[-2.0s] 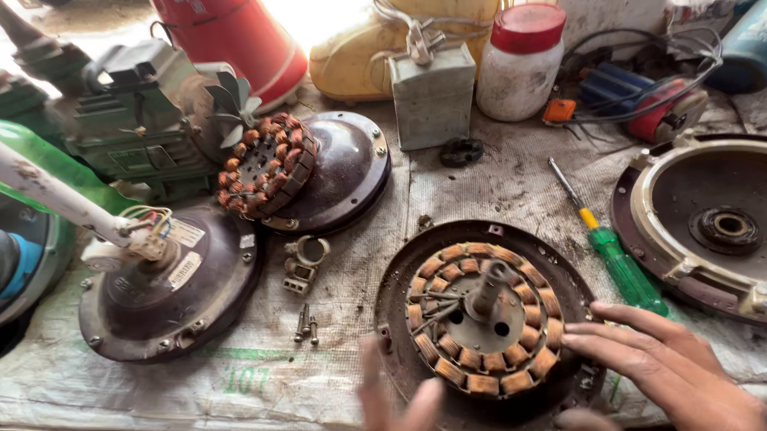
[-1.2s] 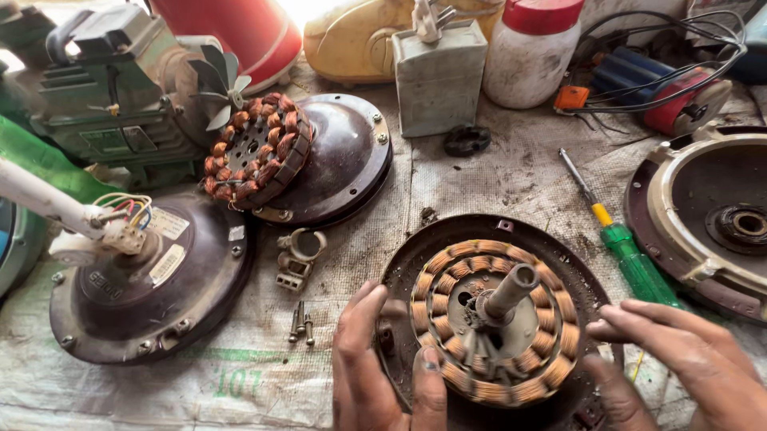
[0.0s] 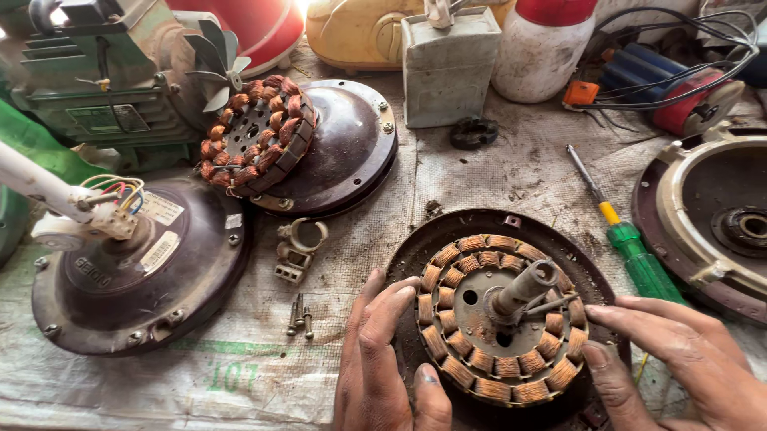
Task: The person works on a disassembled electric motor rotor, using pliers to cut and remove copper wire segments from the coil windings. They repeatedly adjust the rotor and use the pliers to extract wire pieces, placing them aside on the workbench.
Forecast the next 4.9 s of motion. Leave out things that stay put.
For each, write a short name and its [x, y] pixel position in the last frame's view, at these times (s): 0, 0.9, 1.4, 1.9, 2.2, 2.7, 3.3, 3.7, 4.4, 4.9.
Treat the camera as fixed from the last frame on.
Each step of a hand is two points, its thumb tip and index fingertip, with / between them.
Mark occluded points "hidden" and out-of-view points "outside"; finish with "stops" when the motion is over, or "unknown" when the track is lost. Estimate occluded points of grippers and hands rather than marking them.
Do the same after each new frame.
left hand: [417, 369]/[402, 289] [422, 383]/[405, 293] [424, 386]/[409, 293] [423, 379]/[410, 292] [418, 369]/[407, 286] [424, 368]/[410, 287] [428, 369]/[413, 288] [427, 361]/[409, 288] [457, 389]/[419, 291] [448, 390]/[418, 292]
right hand: [587, 351]/[604, 314] [508, 392]/[517, 349] [512, 430]/[513, 353] [510, 392]/[514, 345] [581, 363]/[585, 335] [617, 342]/[625, 313] [601, 331]/[608, 300] [601, 328]/[612, 291] [569, 365]/[618, 312] [607, 344]/[620, 304]

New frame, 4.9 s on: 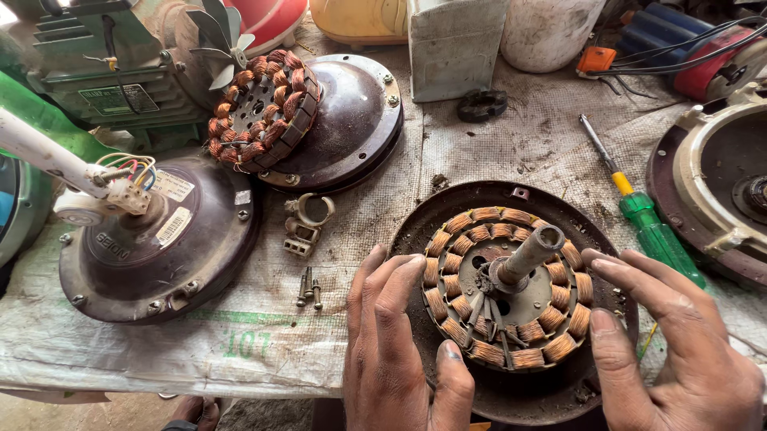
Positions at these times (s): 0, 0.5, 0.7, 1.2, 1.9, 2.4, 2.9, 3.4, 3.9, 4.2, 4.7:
copper-wound motor rotor with steel shaft: [507, 289] [510, 294] [511, 296] [511, 294] [507, 294] [510, 295] [512, 297] [513, 298] [518, 302] [520, 305] [514, 301]
left hand: [441, 354]/[413, 261] [498, 367]/[453, 275] [502, 375]/[451, 281] [545, 401]/[439, 272] [539, 402]/[435, 271] [545, 409]/[440, 271] [543, 408]/[443, 275] [542, 412]/[489, 302] [537, 411]/[486, 307] [542, 415]/[489, 311] [530, 405]/[493, 310]
right hand: [599, 311]/[613, 273] [582, 324]/[598, 291] [587, 321]/[601, 289] [591, 316]/[602, 283] [548, 345]/[549, 300] [558, 351]/[538, 299] [562, 350]/[541, 297] [562, 352]/[542, 302] [546, 374]/[549, 302] [542, 382]/[542, 319] [543, 367]/[535, 328]

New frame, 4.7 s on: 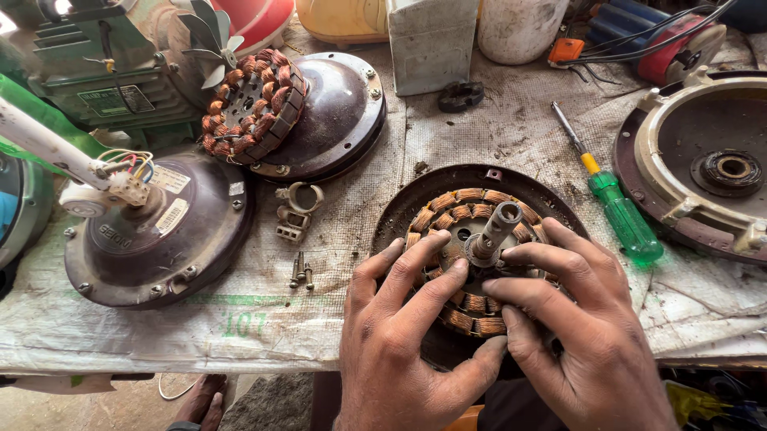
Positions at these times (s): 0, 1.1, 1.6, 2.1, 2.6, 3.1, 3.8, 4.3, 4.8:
copper-wound motor rotor with steel shaft: [478, 260] [505, 340] [505, 406] [482, 380] [482, 377] [498, 382] [487, 377] [480, 374] [484, 382]
pliers with red and yellow handles: hidden outside outside outside outside outside [680, 348] [643, 328] [645, 343]
left hand: [492, 348]/[459, 268] [507, 423]/[469, 332] outside/[472, 377] outside/[463, 349] outside/[457, 350] outside/[464, 353] outside/[475, 374] outside/[472, 377] outside/[476, 384]
right hand: [504, 315]/[497, 282] [669, 331]/[701, 276] outside outside outside outside outside outside outside

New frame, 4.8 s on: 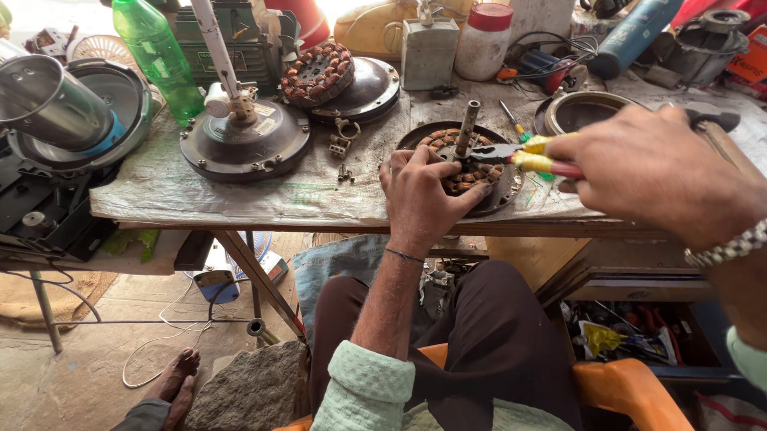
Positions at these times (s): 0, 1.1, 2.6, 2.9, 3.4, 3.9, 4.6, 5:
copper-wound motor rotor with steel shaft: [460, 162] [465, 163] [457, 133] [457, 132] [461, 133] [458, 136] [463, 138] [469, 139]
pliers with red and yellow handles: [531, 157] [563, 125] [532, 138] stops
left hand: [485, 191]/[456, 171] [478, 190]/[455, 165] [471, 158]/[453, 126] [472, 159]/[454, 126] [487, 162]/[452, 123] [483, 164]/[454, 130] [502, 165]/[455, 136] [498, 169]/[459, 136]
right hand: [580, 180]/[564, 170] [599, 157]/[603, 141] [467, 153]/[470, 137] [467, 152]/[470, 138] [461, 141]/[470, 111] [456, 144]/[465, 131] [462, 147]/[467, 129] [466, 145]/[475, 133]

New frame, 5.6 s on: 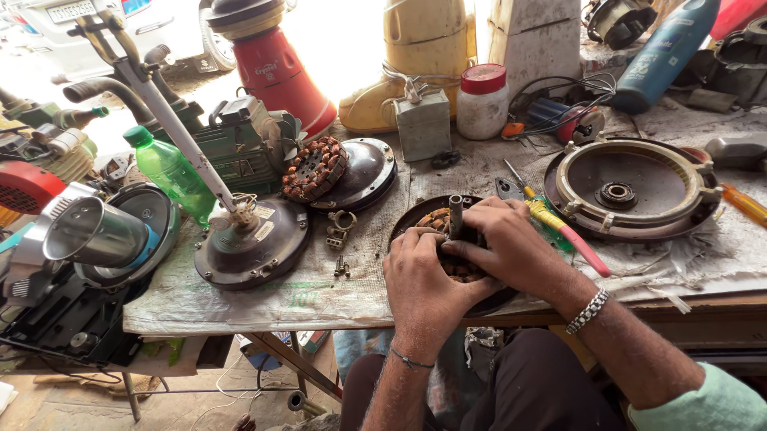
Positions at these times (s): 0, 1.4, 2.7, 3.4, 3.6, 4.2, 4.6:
left hand: [501, 278]/[449, 248] [499, 284]/[438, 246] [497, 287]/[433, 232] [488, 273]/[434, 253] [441, 253]/[434, 252] [443, 264]/[439, 256] [434, 265]/[437, 252]
right hand: [448, 250]/[452, 234] [448, 253]/[466, 240] [433, 224]/[438, 202] [519, 206]/[521, 170] [498, 214]/[496, 194] [468, 266]/[462, 246] [456, 263]/[464, 243]

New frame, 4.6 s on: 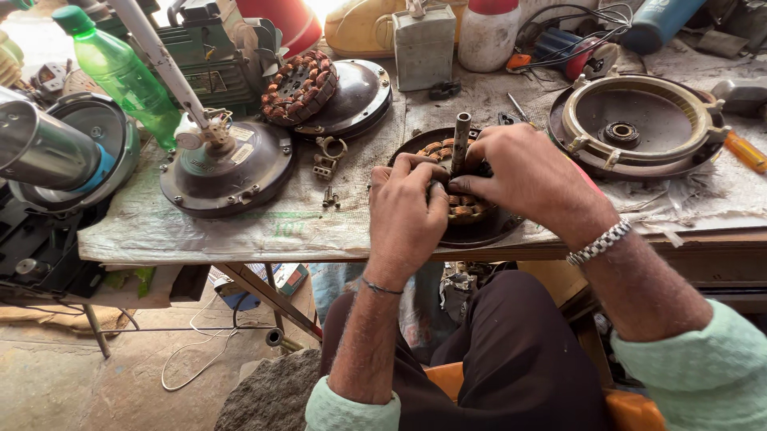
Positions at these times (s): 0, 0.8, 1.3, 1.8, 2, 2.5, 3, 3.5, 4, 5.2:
pliers with red and yellow handles: [575, 168] [575, 168] [544, 180] [537, 180] [571, 150] [591, 312] [552, 271] [555, 233] [554, 181] [553, 214]
left hand: [437, 188]/[440, 176] [489, 224]/[447, 170] [490, 226]/[442, 177] [482, 223]/[438, 170] [488, 227]/[443, 163] [501, 225]/[447, 169] [499, 223]/[448, 174] [488, 234]/[452, 172] [466, 244]/[453, 167] [480, 237]/[453, 165]
right hand: [460, 187]/[468, 168] [541, 186]/[561, 176] [551, 196]/[566, 180] [561, 178]/[575, 167] [603, 167]/[610, 151] [635, 225]/[607, 214] [628, 212]/[598, 196] [621, 176]/[579, 155] [608, 172]/[586, 150] [615, 189]/[590, 167]

